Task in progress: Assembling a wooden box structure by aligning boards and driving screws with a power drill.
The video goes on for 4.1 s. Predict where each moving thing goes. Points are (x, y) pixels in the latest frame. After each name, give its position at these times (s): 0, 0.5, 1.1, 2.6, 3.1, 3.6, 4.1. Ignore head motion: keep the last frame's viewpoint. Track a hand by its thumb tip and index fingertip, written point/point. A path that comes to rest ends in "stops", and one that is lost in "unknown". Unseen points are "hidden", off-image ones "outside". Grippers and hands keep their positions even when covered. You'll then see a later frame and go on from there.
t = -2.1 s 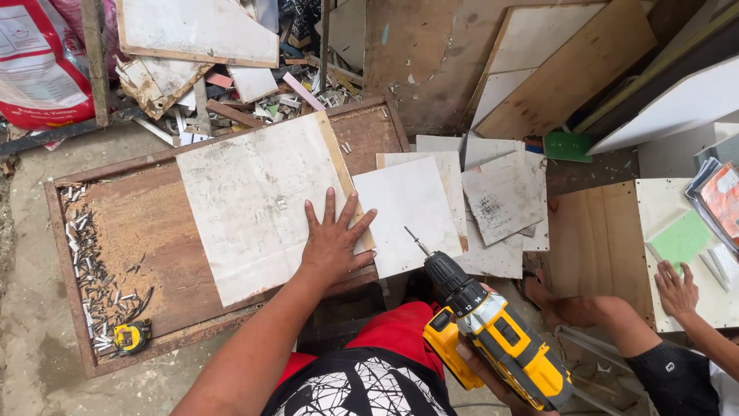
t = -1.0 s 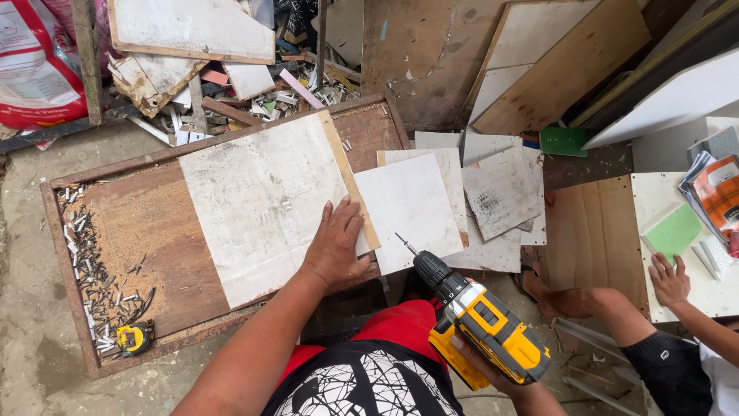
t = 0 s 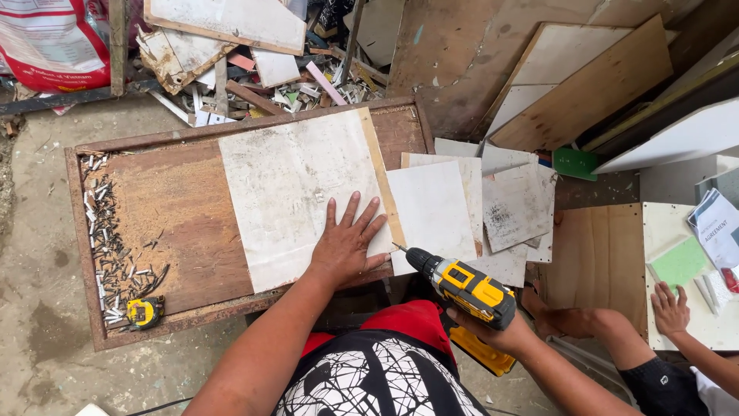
yellow and black cordless drill: (468, 295) (466, 289) (476, 293) (496, 315) (503, 319) stops
small black screw: (395, 245) (392, 246) (396, 244) (416, 247) stops
right hand: (452, 315)/(449, 286) (454, 313)/(448, 283) (461, 316)/(455, 286) (475, 335)/(476, 307) (478, 340)/(480, 313) stops

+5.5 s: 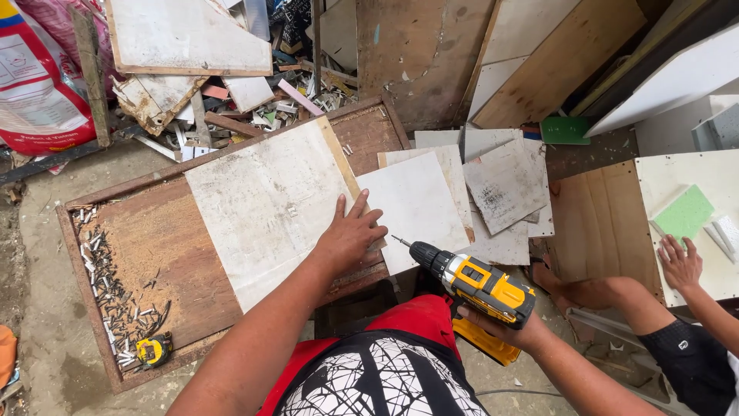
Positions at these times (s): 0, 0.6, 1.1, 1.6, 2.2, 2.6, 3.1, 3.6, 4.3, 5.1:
yellow and black cordless drill: (485, 289) (468, 281) (459, 275) (455, 272) (445, 268) (429, 243) (408, 230) stops
small black screw: (396, 237) (388, 243) (380, 244) (377, 244) (377, 245) hidden hidden hidden hidden hidden
right hand: (464, 314)/(461, 289) (453, 310)/(448, 276) (446, 301)/(438, 272) (442, 299)/(435, 271) (435, 292)/(425, 257) (421, 271)/(421, 246) (418, 256)/(416, 241) (417, 253)/(411, 237) (417, 247)/(415, 238) (413, 258)/(407, 241)

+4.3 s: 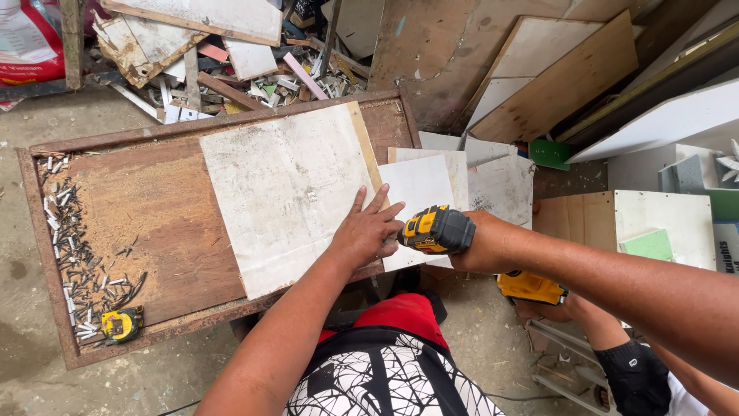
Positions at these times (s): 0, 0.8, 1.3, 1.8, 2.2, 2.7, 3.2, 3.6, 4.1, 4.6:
right hand: (448, 248)/(442, 239) (446, 259)/(438, 241) stops

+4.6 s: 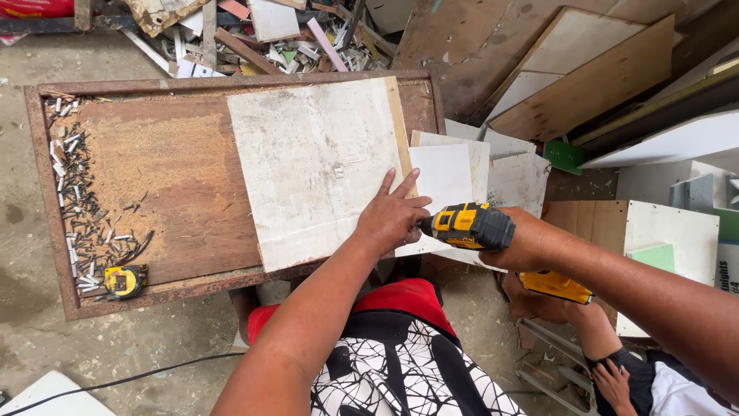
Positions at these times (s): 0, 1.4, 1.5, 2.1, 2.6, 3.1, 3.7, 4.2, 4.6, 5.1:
yellow and black cordless drill: (470, 226) (470, 225) (469, 231) (468, 231) (482, 231) (559, 272) (447, 210) (429, 217) (405, 246) (405, 246)
white plywood box: (322, 172) (322, 172) (322, 172) (322, 172) (322, 172) (322, 172) (322, 172) (322, 172) (336, 199) (340, 198)
left hand: (415, 230)/(428, 222) (410, 236)/(425, 220) (410, 236)/(425, 221) (410, 233)/(425, 221) (407, 239)/(412, 234) (419, 207)/(433, 183) (413, 206)/(422, 181) (240, 287)/(241, 268) (284, 290)/(257, 244) (288, 279)/(252, 246)
right hand: (477, 253)/(473, 232) (468, 255)/(475, 237) (473, 263)/(477, 238) (475, 259)/(477, 241) (500, 260)/(492, 239) (535, 295)/(538, 270) (451, 224)/(457, 190) (434, 225)/(439, 197) (414, 234)/(421, 196) (405, 227)/(414, 199)

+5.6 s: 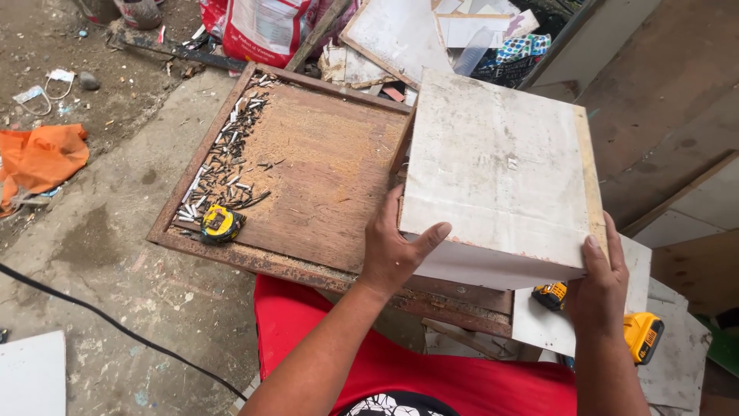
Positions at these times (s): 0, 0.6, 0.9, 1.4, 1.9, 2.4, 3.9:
white plywood box: (502, 181) (501, 186) (503, 189) (496, 186) (488, 189) stops
left hand: (446, 227)/(409, 185) (446, 256)/(422, 209) (447, 257)/(428, 200) (439, 249)/(397, 187) (409, 192)/(428, 203) (414, 223)/(405, 228) (390, 225)/(398, 217)
right hand: (591, 241)/(603, 211) (586, 246)/(602, 213) (588, 248)/(603, 215) (596, 241)/(601, 214) (610, 199)/(572, 201) (587, 213)/(581, 194) (706, 219)/(657, 181)

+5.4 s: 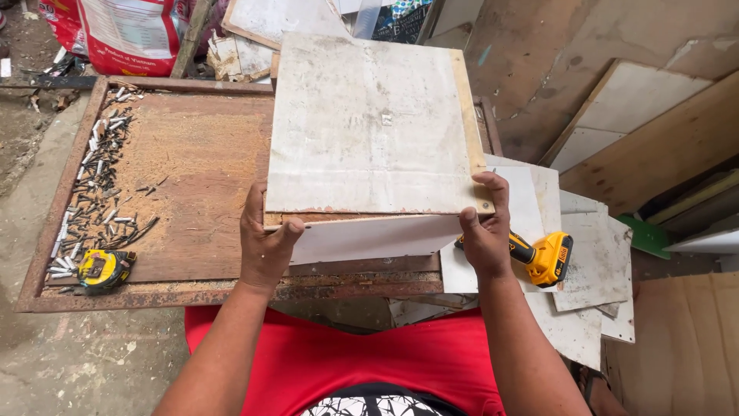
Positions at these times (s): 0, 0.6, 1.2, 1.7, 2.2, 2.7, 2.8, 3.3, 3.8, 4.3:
white plywood box: (375, 148) (374, 150) (375, 151) (375, 146) (374, 146) (375, 156) (367, 155) (361, 156) (372, 156) (363, 159)
left hand: (300, 223)/(285, 192) (262, 181)/(270, 178) (276, 184)/(272, 198) (265, 191)/(268, 192) (268, 188)/(273, 188) (275, 189)/(272, 215) (262, 189)/(264, 221) (267, 191)/(268, 208) (248, 154)/(275, 179) (277, 165)/(300, 170)
right hand: (480, 209)/(487, 178) (498, 211)/(497, 162) (492, 212)/(491, 166) (502, 207)/(495, 162) (508, 205)/(491, 159) (500, 207)/(491, 165) (498, 207)/(491, 165) (476, 204)/(485, 165) (486, 205)/(469, 168) (464, 219)/(459, 168)

